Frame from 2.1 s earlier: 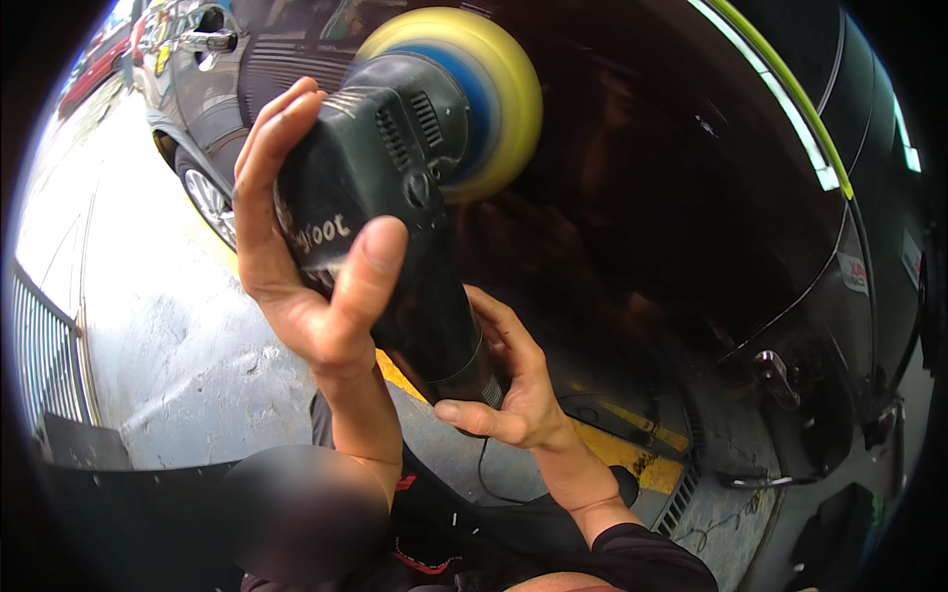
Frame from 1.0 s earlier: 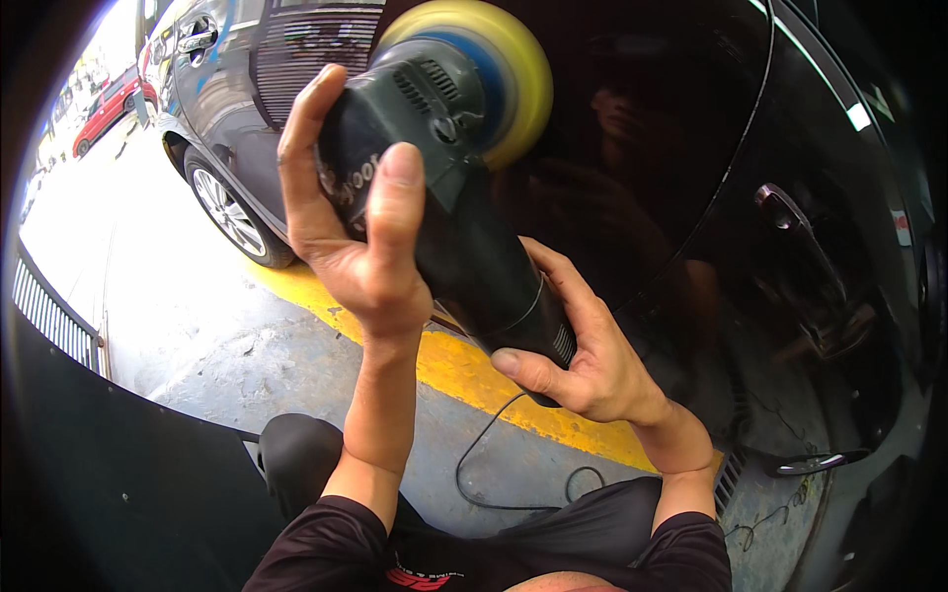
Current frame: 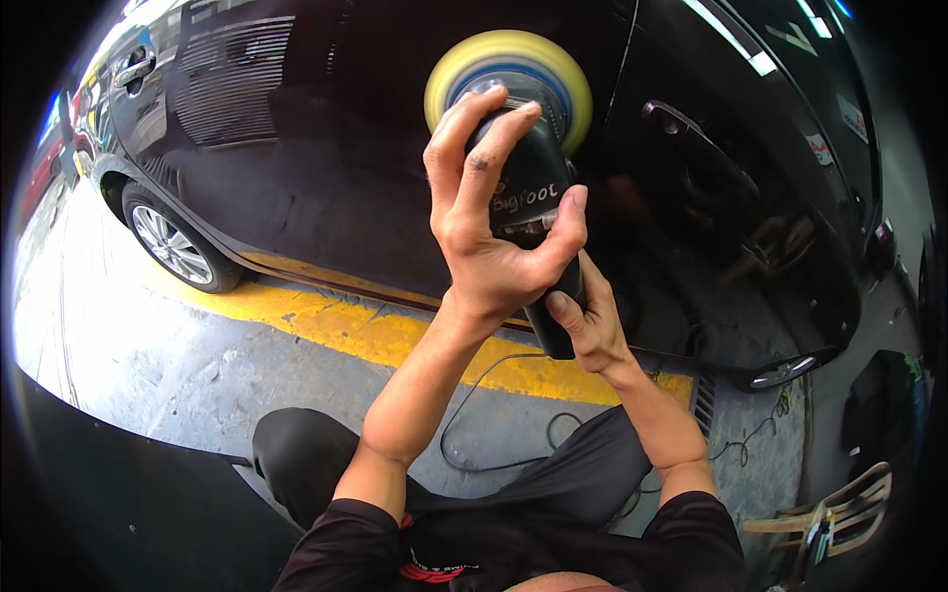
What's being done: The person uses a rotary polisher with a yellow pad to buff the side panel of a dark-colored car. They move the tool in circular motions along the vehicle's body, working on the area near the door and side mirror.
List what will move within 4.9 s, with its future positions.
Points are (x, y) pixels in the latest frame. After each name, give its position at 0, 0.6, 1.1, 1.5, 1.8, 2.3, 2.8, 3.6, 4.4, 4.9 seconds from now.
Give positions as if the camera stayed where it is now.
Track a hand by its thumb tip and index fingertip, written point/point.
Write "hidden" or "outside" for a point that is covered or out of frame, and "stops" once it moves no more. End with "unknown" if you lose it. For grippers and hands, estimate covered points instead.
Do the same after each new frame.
black rotary polisher with yellow pad: (526, 178) (548, 195) (516, 205) (504, 204) (480, 192) (436, 179) (376, 170) (314, 167) (305, 191) (323, 208)
left hand: (559, 193)/(530, 109) (586, 222)/(569, 148) (548, 247)/(519, 176) (522, 239)/(494, 167) (486, 222)/(451, 151) (427, 193)/(384, 129) (352, 172)/(309, 125) (266, 149)/(242, 118) (255, 193)/(232, 170) (278, 224)/(254, 197)
right hand: (541, 297)/(542, 257) (565, 311)/(560, 273) (542, 319)/(543, 268) (525, 318)/(531, 264) (516, 339)/(521, 259) (495, 329)/(503, 252) (451, 309)/(461, 235) (385, 281)/(401, 214) (387, 286)/(402, 221) (423, 295)/(431, 230)

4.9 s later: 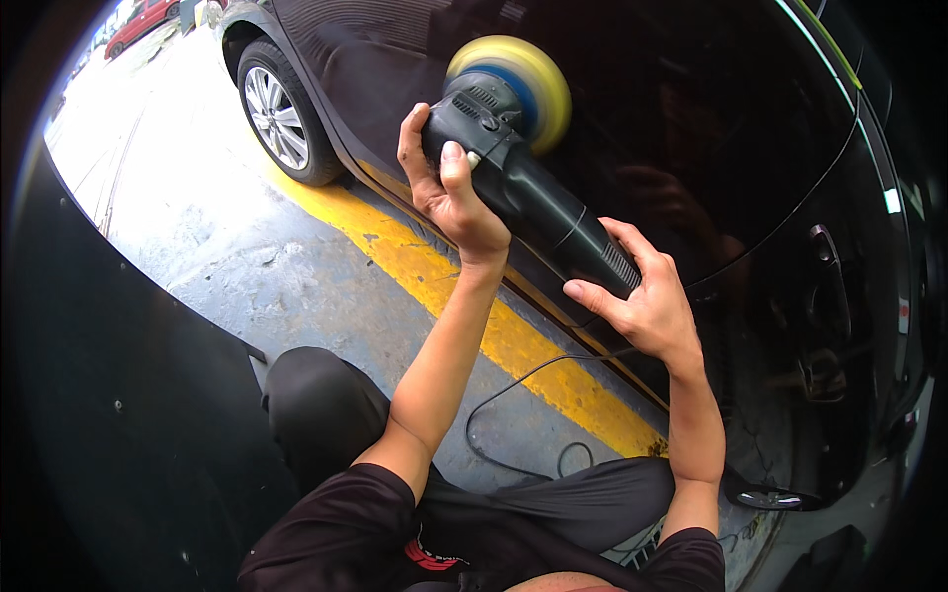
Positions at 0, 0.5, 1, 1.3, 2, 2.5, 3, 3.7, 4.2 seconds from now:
black rotary polisher with yellow pad: (507, 154) (543, 173) (570, 202) (592, 219) (642, 260) (670, 290) (695, 293) (636, 301) (635, 288)
left hand: (450, 144)/(430, 104) (496, 178)/(468, 121) (537, 221)/(510, 152) (565, 249)/(542, 178) (640, 313)/(627, 245) (677, 344)/(676, 283) (702, 343)/(708, 287) (638, 334)/(623, 292) (631, 323)/(617, 278)
right hand: (567, 290)/(593, 229) (588, 318)/(616, 259) (603, 339)/(628, 287) (610, 351)/(633, 301) (633, 377)/(650, 336) (656, 396)/(667, 364) (677, 400)/(682, 363) (638, 401)/(657, 368) (637, 390)/(655, 360)

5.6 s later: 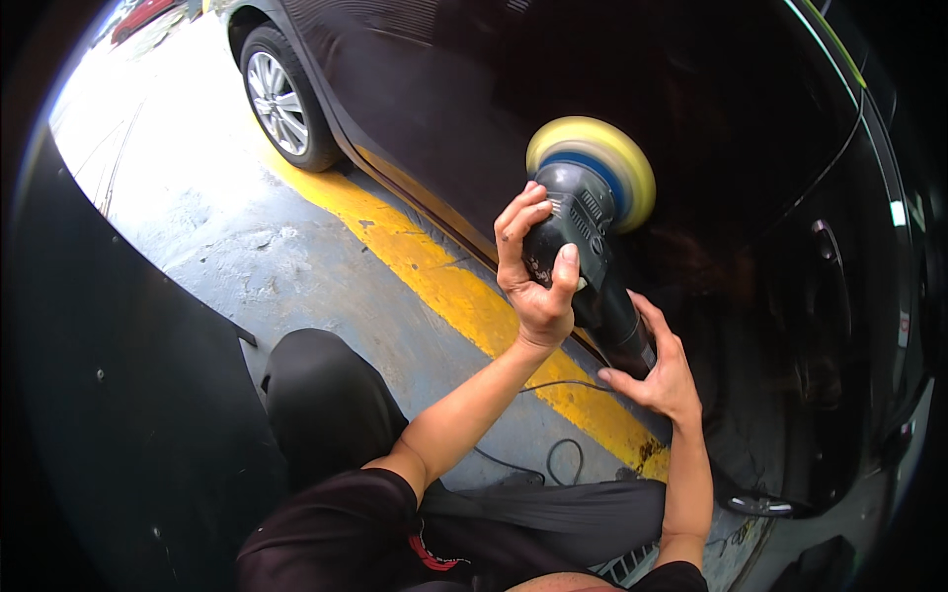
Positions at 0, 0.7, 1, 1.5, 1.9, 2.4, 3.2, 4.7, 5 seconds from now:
black rotary polisher with yellow pad: (585, 240) (550, 208) (536, 196) (523, 177) (500, 152) (472, 148) (577, 177) (580, 174) (613, 180)
left hand: (566, 254)/(546, 203) (516, 201)/(497, 161) (504, 188)/(483, 146) (484, 159)/(465, 122) (452, 128)/(441, 95) (422, 121)/(410, 95) (579, 197)/(570, 139) (580, 180)/(573, 120) (625, 181)/(626, 116)
right hand: (603, 375)/(629, 291) (591, 347)/(619, 267) (586, 340)/(612, 260) (571, 330)/(599, 249) (551, 307)/(579, 227) (533, 288)/(558, 213) (561, 330)/(585, 262) (551, 307)/(596, 237) (569, 314)/(609, 252)

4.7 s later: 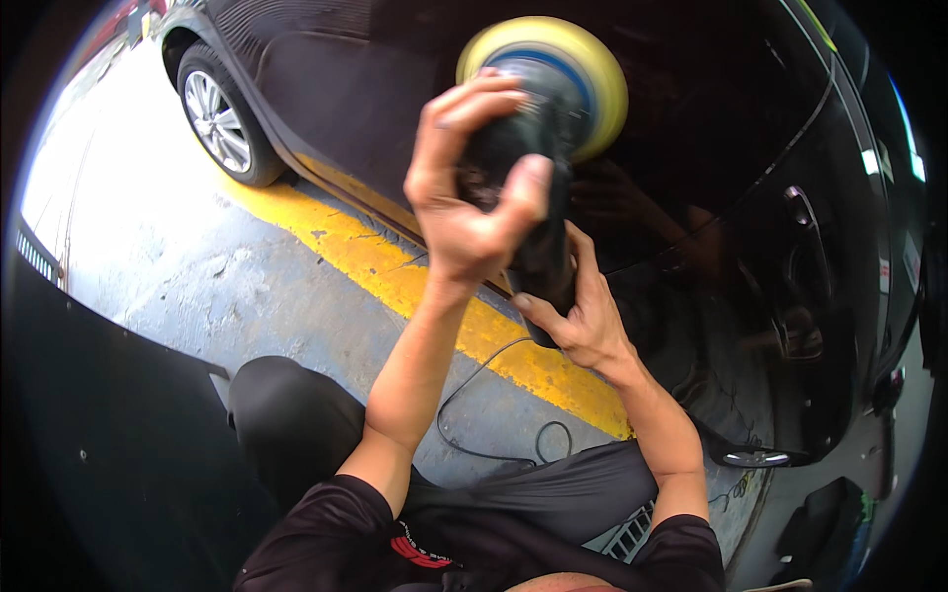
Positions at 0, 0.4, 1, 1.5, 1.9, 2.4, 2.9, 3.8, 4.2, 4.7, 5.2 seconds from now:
black rotary polisher with yellow pad: (533, 160) (570, 163) (622, 255) (590, 295) (577, 301) (574, 298) (581, 300) (642, 308) (601, 323) (611, 302) (652, 295)
left hand: (533, 168)/(520, 102) (584, 166)/(580, 92) (634, 320)/(629, 278) (595, 333)/(560, 287) (579, 334)/(544, 290) (575, 330)/(540, 288) (587, 334)/(550, 292) (658, 363)/(628, 311) (613, 362)/(580, 322) (625, 341)/(592, 296) (677, 352)/(660, 297)
right hand: (516, 304)/(557, 223) (536, 310)/(573, 238) (604, 375)/(623, 318) (607, 391)/(614, 341) (604, 390)/(607, 344) (602, 390)/(605, 343) (611, 392)/(613, 343) (651, 412)/(655, 373) (629, 408)/(630, 363) (631, 400)/(637, 358) (646, 408)/(644, 363)

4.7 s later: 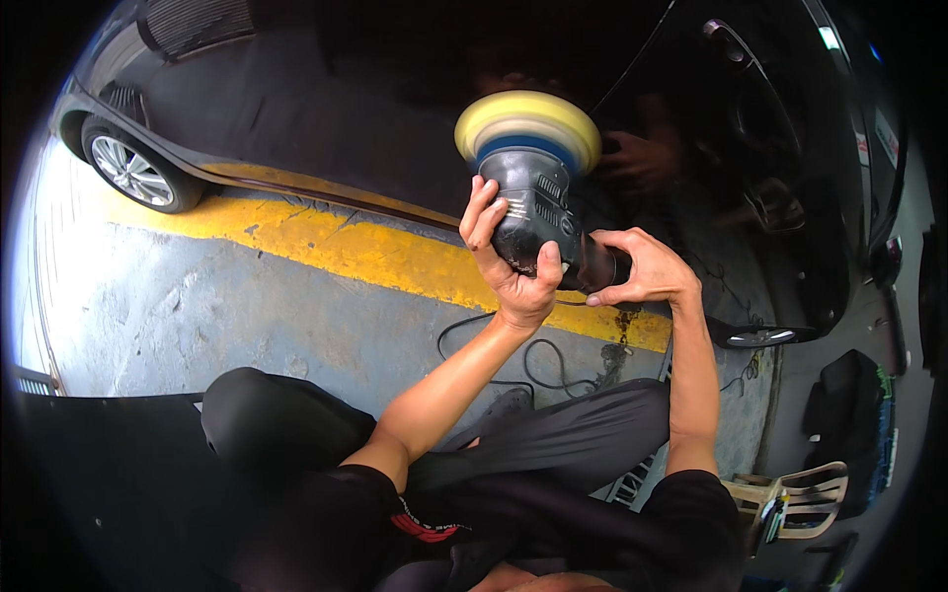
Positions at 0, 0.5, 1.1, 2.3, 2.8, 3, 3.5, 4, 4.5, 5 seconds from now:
black rotary polisher with yellow pad: (536, 201) (579, 182) (650, 167) (514, 238) (508, 224) (503, 221) (478, 204) (454, 190) (425, 179) (440, 181)
left hand: (558, 240)/(503, 199) (622, 239)/(579, 180) (696, 253)/(689, 184) (521, 269)/(484, 241) (511, 258)/(472, 224) (507, 256)/(465, 221) (475, 241)/(434, 202) (439, 224)/(395, 184) (399, 213)/(357, 173) (425, 216)/(378, 173)
right hand: (595, 303)/(591, 255) (613, 309)/(601, 259) (635, 311)/(634, 229) (571, 312)/(569, 269) (557, 306)/(559, 270) (553, 304)/(557, 270) (537, 297)/(540, 254) (520, 288)/(516, 229) (513, 284)/(494, 202) (521, 288)/(500, 206)

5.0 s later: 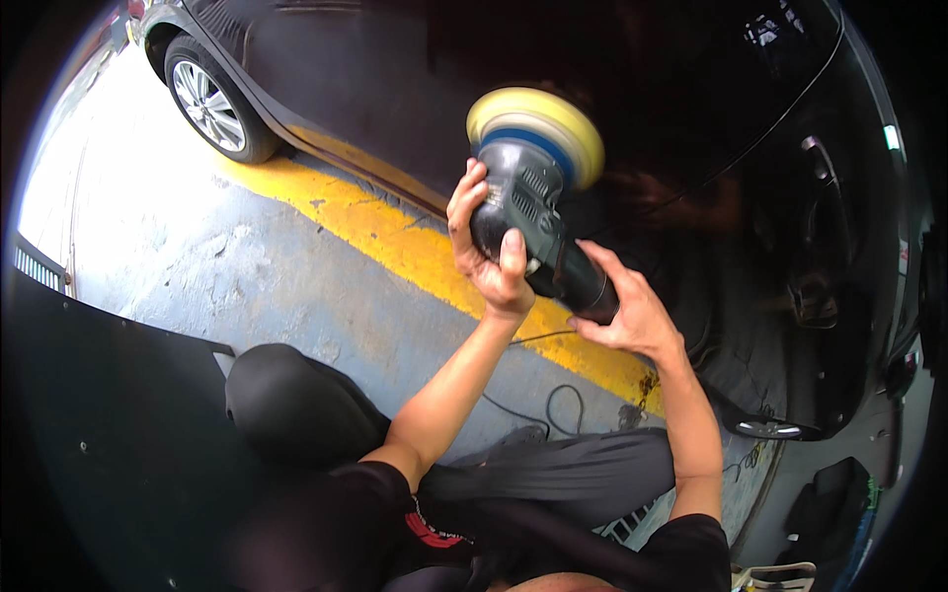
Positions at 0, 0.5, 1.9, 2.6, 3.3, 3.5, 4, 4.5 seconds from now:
black rotary polisher with yellow pad: (533, 207) (575, 193) (447, 123) (406, 148) (428, 171) (437, 177) (481, 198) (510, 214)
left hand: (518, 234)/(483, 183) (578, 244)/(563, 183) (398, 123)/(372, 80) (354, 152)/(352, 114) (375, 174)/(369, 140) (385, 180)/(378, 144) (434, 201)/(421, 160) (472, 220)/(458, 179)
right hand: (577, 323)/(577, 243) (558, 326)/(575, 248) (480, 248)/(510, 178) (451, 248)/(477, 181) (474, 271)/(499, 207) (485, 278)/(509, 213) (519, 299)/(544, 236) (546, 313)/(567, 252)

